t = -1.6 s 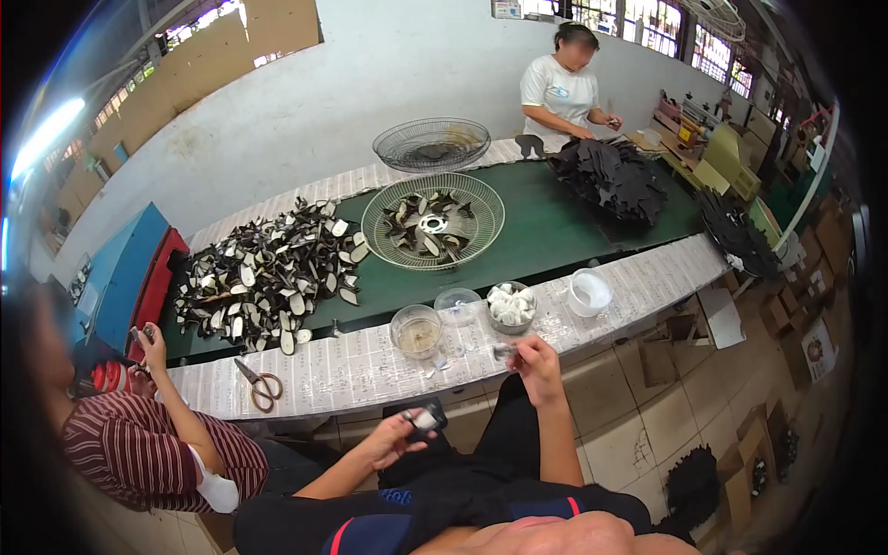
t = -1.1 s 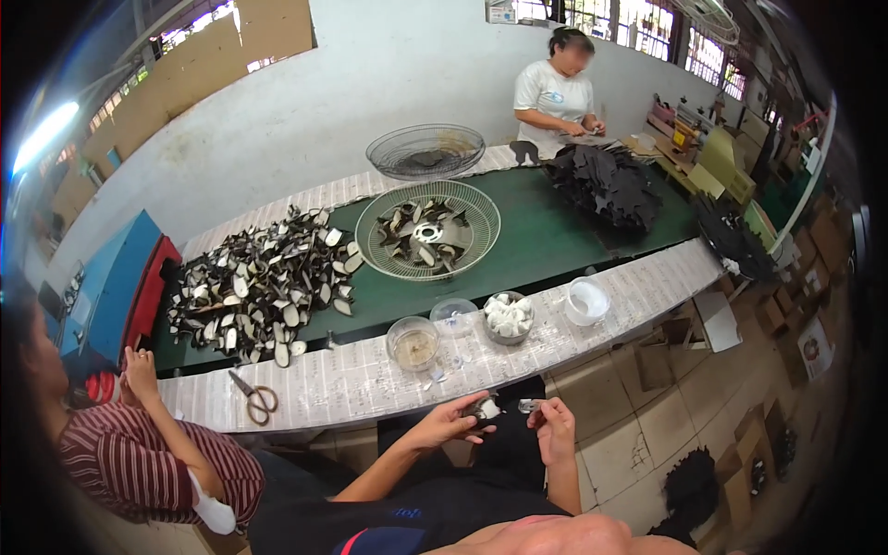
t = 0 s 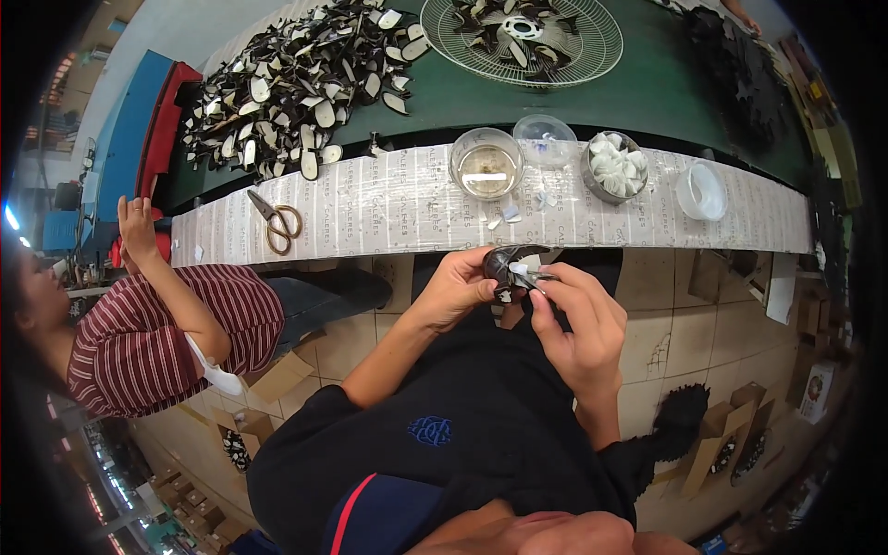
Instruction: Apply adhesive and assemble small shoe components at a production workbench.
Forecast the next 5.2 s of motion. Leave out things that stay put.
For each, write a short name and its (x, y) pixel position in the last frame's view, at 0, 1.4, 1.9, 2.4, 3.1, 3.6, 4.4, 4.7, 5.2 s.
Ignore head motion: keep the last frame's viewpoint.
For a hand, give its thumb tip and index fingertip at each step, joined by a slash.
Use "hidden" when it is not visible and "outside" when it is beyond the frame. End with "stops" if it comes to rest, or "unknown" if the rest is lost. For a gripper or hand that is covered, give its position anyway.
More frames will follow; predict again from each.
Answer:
black leather-wrapped shoe heel: (511, 269) (525, 270) (529, 267) (534, 325) (539, 403) (546, 408) (550, 408) (551, 411) (553, 423)
metal clip with white applicator pad: (529, 276) (545, 267) (568, 253) (631, 311) (643, 384) (643, 379) (642, 354) (628, 369) (639, 393)
left hand: (497, 285)/(515, 269) (516, 283)/(525, 272) (518, 280)/(529, 269) (507, 340)/(535, 318) (495, 418)/(535, 400) (508, 427)/(544, 399) (518, 425)/(545, 409) (526, 421)/(550, 408) (526, 430)/(556, 414)
right hand: (537, 292)/(549, 284) (555, 289)/(563, 279) (570, 276)/(580, 265) (666, 317)/(649, 307) (677, 334)/(650, 357) (674, 327)/(648, 350) (658, 300)/(640, 327) (649, 313)/(628, 338) (662, 337)/(641, 367)

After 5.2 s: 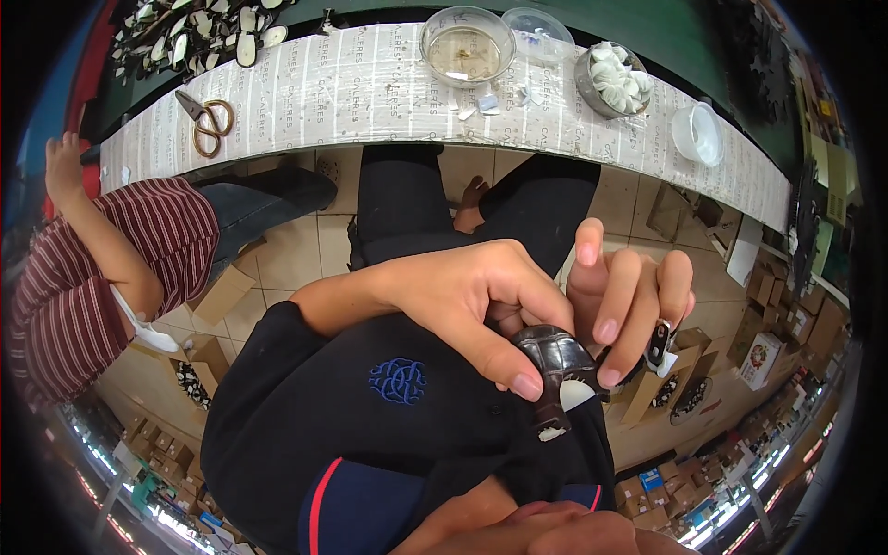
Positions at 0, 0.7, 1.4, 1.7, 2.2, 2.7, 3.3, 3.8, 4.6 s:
black leather-wrapped shoe heel: (558, 375) (545, 375) (545, 245) (546, 238) (546, 223) (535, 197) (527, 184) (529, 176) (524, 176)
metal clip with white applicator pad: (659, 347) (631, 224) (644, 270) (628, 247) (624, 215) (617, 238) (582, 219) (581, 216) (602, 203)
left hand: (526, 385)/(559, 362) (506, 400)/(534, 358) (522, 274)/(537, 243) (520, 270)/(533, 239) (524, 257)/(530, 225) (515, 212)/(528, 202) (514, 197)/(522, 189) (515, 189)/(521, 181) (509, 186)/(520, 179)
right hand: (691, 285)/(666, 316) (665, 215)/(645, 213) (673, 300)/(667, 279) (640, 299)/(646, 269) (613, 246)/(631, 241) (627, 276)/(641, 259) (574, 247)/(601, 237) (575, 241)/(596, 234) (602, 227)/(621, 224)

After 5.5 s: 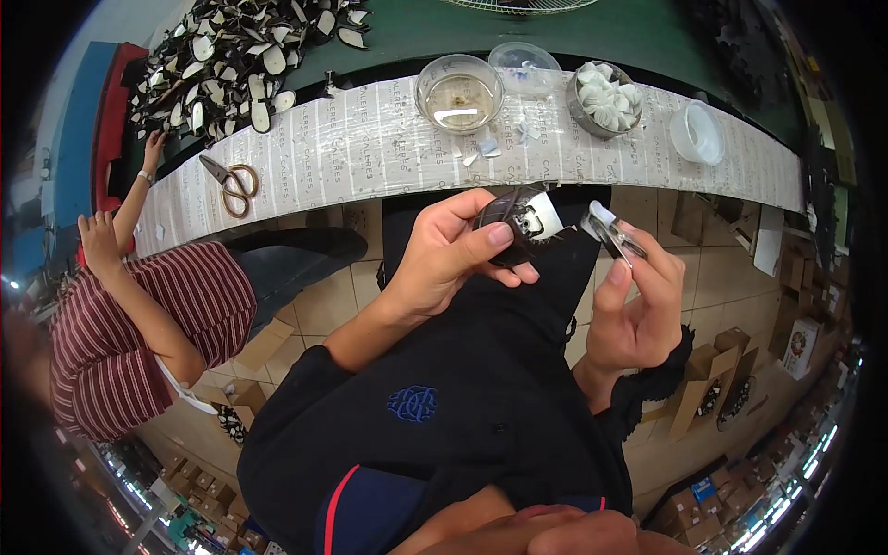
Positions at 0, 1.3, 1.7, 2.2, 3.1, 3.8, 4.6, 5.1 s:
black leather-wrapped shoe heel: (520, 222) (522, 215) (524, 218) (525, 225) (549, 179) hidden hidden hidden
metal clip with white applicator pad: (609, 232) (598, 224) (596, 237) (574, 252) (641, 235) (643, 247) (611, 220) (511, 121)
black leather-wrapped shoe heel: hidden hidden hidden hidden hidden hidden (298, 51) (369, 110)
left hand: (504, 227)/(518, 224) (506, 221)/(521, 216) (509, 221)/(523, 218) (512, 229)/(527, 220) (530, 205)/(536, 182) (297, 45)/(267, 21) (284, 53)/(289, 40) (378, 117)/(360, 92)
right hand: (609, 253)/(629, 245) (597, 246)/(612, 239) (602, 262)/(621, 254) (566, 266)/(586, 260) (648, 257)/(658, 257) (652, 265)/(651, 262) (622, 236)/(618, 234) (534, 123)/(535, 117)

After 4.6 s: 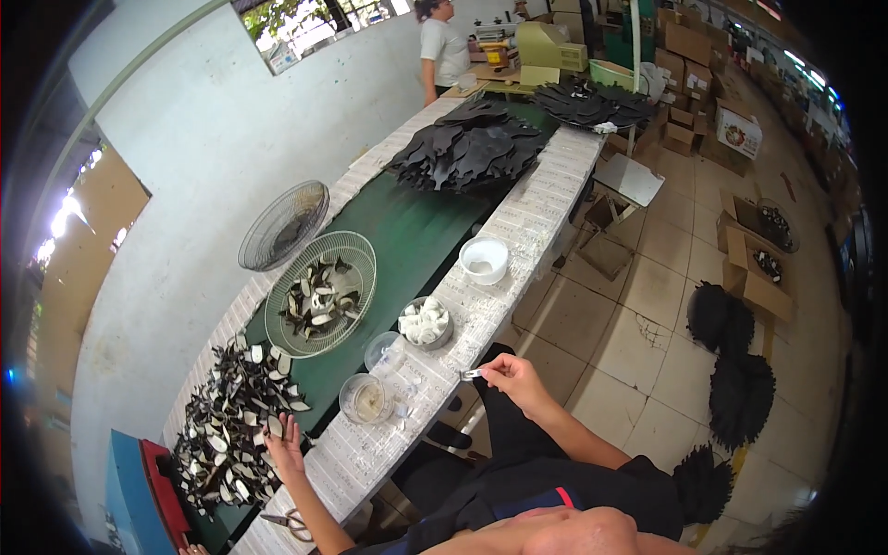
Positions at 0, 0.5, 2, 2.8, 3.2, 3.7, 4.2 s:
metal clip with white applicator pad: (470, 375) (384, 390) (377, 376) (377, 377) (376, 379) (383, 367) (365, 374)
black leather-wrapped shoe heel: (276, 426) (337, 437) (339, 441) (337, 443) (338, 441) (338, 439) (330, 442)
left hand: (269, 430)/(267, 421) (345, 438)/(325, 431) (344, 440)/(328, 434) (343, 441)/(326, 436) (344, 440)/(328, 434) (342, 440)/(325, 434) (328, 446)/(319, 440)
right hand: (484, 373)/(485, 374) (390, 381)/(390, 377) (380, 368)/(382, 364) (381, 369)/(380, 365) (382, 375)/(379, 371) (392, 364)/(389, 360) (368, 369)/(374, 373)

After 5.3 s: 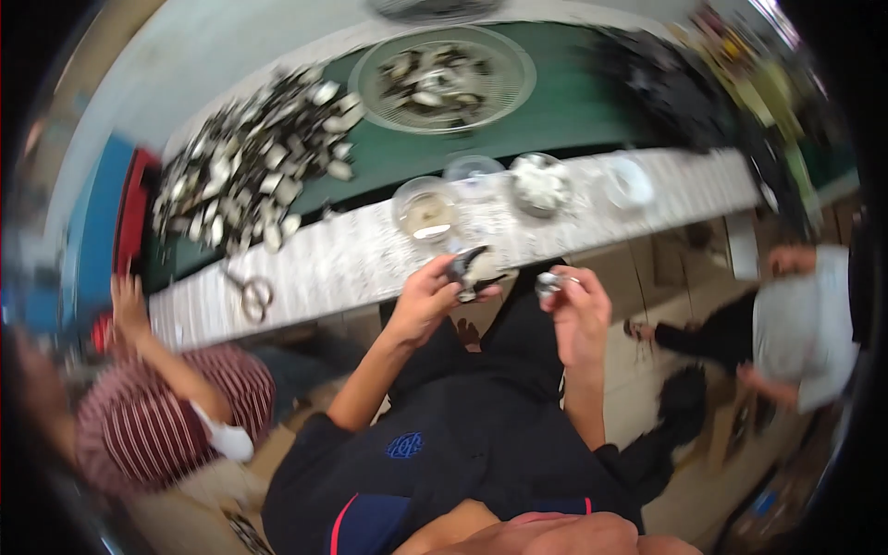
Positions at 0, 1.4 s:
metal clip with white applicator pad: (552, 284) (494, 292)
black leather-wrapped shoe heel: (473, 272) (443, 279)
left hand: (460, 283)/(473, 257) (419, 290)/(449, 263)
right hand: (570, 285)/(563, 276) (513, 287)/(514, 285)

